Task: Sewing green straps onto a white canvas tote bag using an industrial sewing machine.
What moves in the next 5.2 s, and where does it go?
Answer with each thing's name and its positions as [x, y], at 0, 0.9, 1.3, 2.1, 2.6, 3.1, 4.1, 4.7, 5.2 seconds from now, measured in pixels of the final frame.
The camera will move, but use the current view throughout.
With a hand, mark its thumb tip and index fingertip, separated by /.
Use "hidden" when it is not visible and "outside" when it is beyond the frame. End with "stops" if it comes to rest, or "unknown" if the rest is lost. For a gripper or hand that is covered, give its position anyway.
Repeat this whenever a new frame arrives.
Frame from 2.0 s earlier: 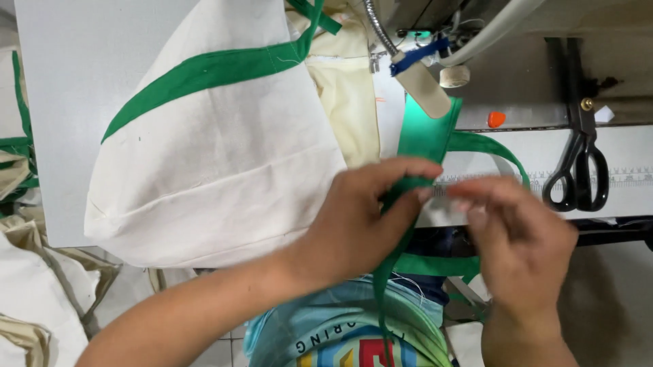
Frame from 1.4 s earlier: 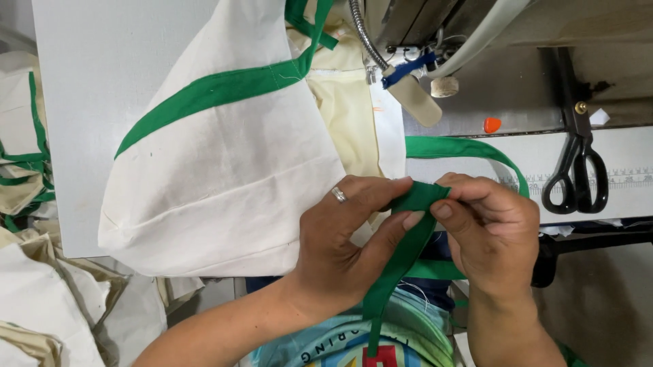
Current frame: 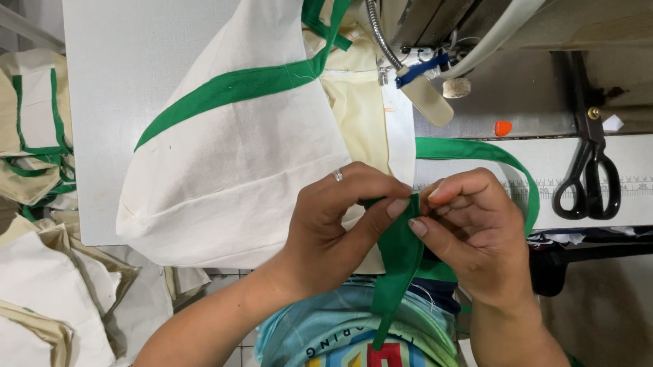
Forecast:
green fabric strip: [396, 260] [397, 262] [400, 253] [401, 261] [454, 242] [382, 292] [371, 204] [370, 206] [373, 200]
left hand: [401, 202]/[410, 196] [380, 198]/[389, 203] [388, 180]/[391, 170] [395, 198]/[392, 183] [420, 271]/[412, 281] [364, 303]/[346, 302] [360, 120]/[354, 141] [376, 169]/[376, 124] [376, 161]/[380, 118]
right hand: [417, 225]/[437, 202] [405, 212]/[411, 208] [406, 196]/[409, 187] [399, 210]/[404, 204] [533, 198]/[548, 197] [391, 289]/[404, 294] [387, 158]/[401, 142] [411, 152]/[404, 134] [400, 162]/[394, 140]

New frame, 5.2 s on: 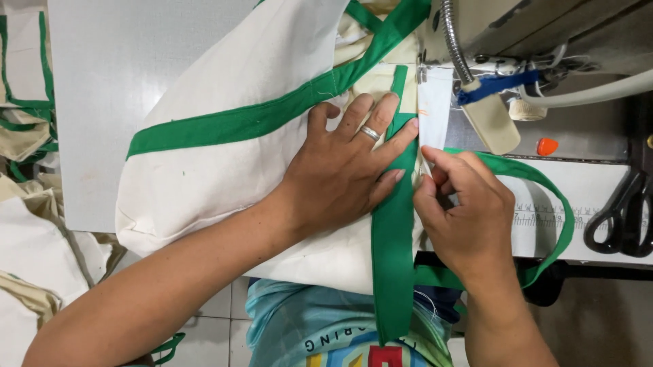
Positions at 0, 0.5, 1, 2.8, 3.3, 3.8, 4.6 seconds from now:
white canvas tote bag with green handles: [273, 155] [273, 154] [271, 151] [245, 143] [280, 136] [267, 98] [254, 100]
green fabric strip: [393, 216] [394, 214] [393, 214] [391, 208] [402, 163] [402, 151] [393, 191]
left hand: [401, 172]/[413, 124] [401, 173]/[404, 131] [403, 171]/[404, 130] [388, 94]/[375, 100] unknown
right hand: [428, 176]/[424, 150] [423, 183]/[415, 156] [420, 184]/[412, 156] [403, 167]/[411, 156] [409, 168]/[410, 154] [411, 176]/[407, 159] [407, 170]/[410, 157]

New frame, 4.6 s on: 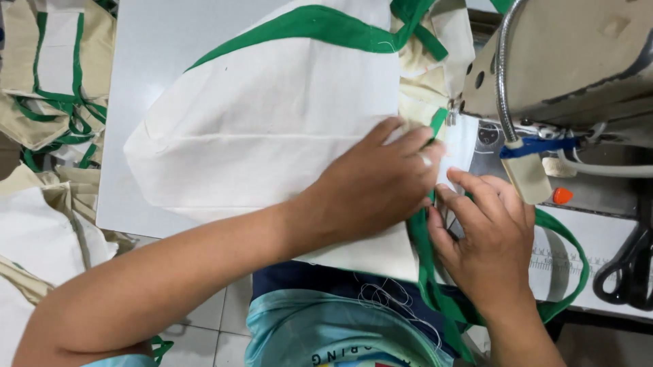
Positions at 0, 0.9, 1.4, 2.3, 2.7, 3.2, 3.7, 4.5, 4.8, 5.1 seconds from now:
white canvas tote bag with green handles: [301, 127] [294, 139] [292, 139] [300, 144] [304, 147] [305, 148] [302, 138] [301, 155] [293, 177] [293, 164]
green fabric strip: [420, 224] [419, 226] [419, 233] [425, 235] [428, 241] [430, 242] [424, 237] [426, 248] stops
left hand: [433, 190]/[422, 176] [421, 203]/[418, 171] [422, 197]/[421, 170] [432, 208]/[428, 175] [437, 211]/[438, 172] [433, 211]/[442, 176] [424, 214]/[436, 173] [430, 214]/[439, 178] [435, 210]/[441, 180] [430, 217]/[440, 181]
right hand: [434, 206]/[438, 194] [434, 206]/[436, 194] [450, 205]/[453, 193] [452, 207]/[448, 192] [452, 211]/[442, 195] [454, 211]/[443, 205] [446, 214]/[440, 204] [448, 214]/[444, 206] [454, 198]/[453, 194] [478, 179]/[476, 166]

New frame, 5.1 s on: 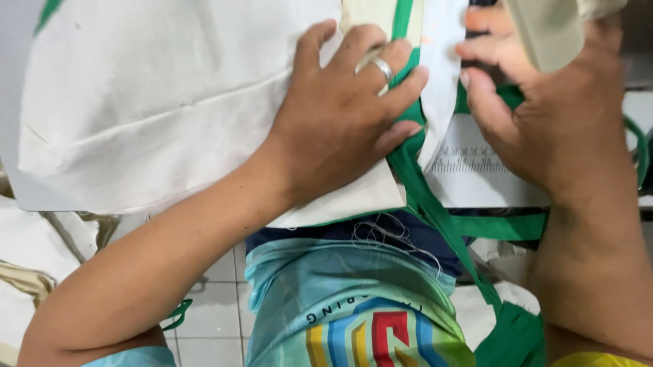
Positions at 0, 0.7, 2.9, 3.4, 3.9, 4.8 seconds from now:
white canvas tote bag with green handles: [219, 87] [224, 61] [212, 21] [267, 71] [270, 90] [267, 99]
green fabric strip: [408, 168] [405, 159] [404, 95] [417, 63] [425, 128] [433, 155]
left hand: [411, 129]/[417, 75] [412, 121]/[416, 67] [408, 72]/[408, 12] outside [403, 211]/[363, 176] [368, 157]/[415, 122]
right hand: [468, 67]/[465, 47] [440, 85]/[434, 60] unknown

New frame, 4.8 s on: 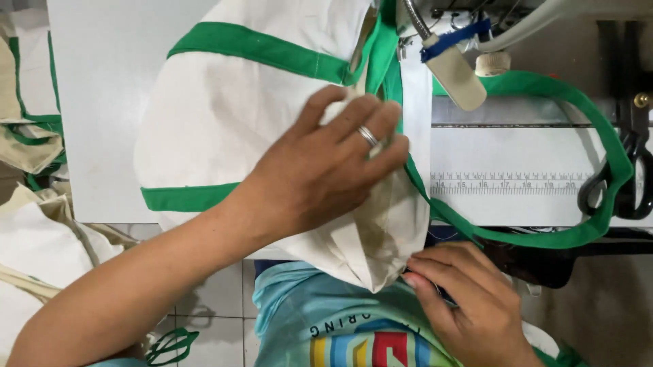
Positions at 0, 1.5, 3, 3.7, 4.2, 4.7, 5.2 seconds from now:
white canvas tote bag with green handles: [281, 122] [271, 133] [272, 124] [267, 123] [262, 123] [263, 113] [262, 101]
green fabric strip: [408, 163] [383, 177] [383, 153] [382, 154] [380, 158] [384, 139] [384, 124]
left hand: [359, 167]/[392, 137] [372, 182]/[373, 168] [382, 163]/[378, 141] [379, 185]/[390, 132] [379, 182]/[390, 129] [383, 163]/[391, 109] [385, 150]/[391, 95]
right hand: [407, 270]/[407, 253] [413, 181]/[416, 196] [402, 196]/[391, 170] [396, 197]/[387, 177] [406, 121]/[403, 93] [409, 107]/[407, 75] [412, 95]/[407, 61]

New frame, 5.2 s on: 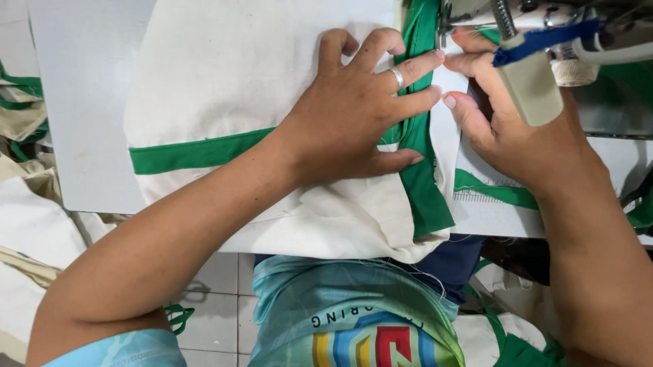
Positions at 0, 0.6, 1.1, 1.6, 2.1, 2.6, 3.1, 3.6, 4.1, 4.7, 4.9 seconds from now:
white canvas tote bag with green handles: [281, 92] [273, 84] [297, 109] [306, 118] [298, 136] [289, 134] [279, 132] [274, 133] [277, 119] [278, 123] [277, 126]
green fabric strip: [416, 127] [417, 117] [431, 103] [430, 132] [422, 143] [412, 135] [406, 136] [411, 136] [413, 130] [414, 109] [414, 111]
left hand: [414, 156]/[430, 97] [352, 177]/[393, 104] [387, 242]/[417, 230] [389, 240]/[384, 251] [377, 214]/[404, 188] [402, 223]/[401, 197] [393, 199]/[400, 171] [395, 206]/[415, 178] [395, 211]/[433, 123] [393, 225]/[422, 178] [392, 228]/[420, 181]
right hand: [451, 97]/[450, 58] [426, 265]/[414, 245] [420, 254]/[417, 256] [413, 253]/[410, 254] [419, 258]/[404, 256] [421, 239]/[431, 228] [435, 184]/[439, 198] [434, 189]/[439, 189] [427, 204]/[419, 185] [416, 264]/[418, 233] [411, 262]/[407, 264]

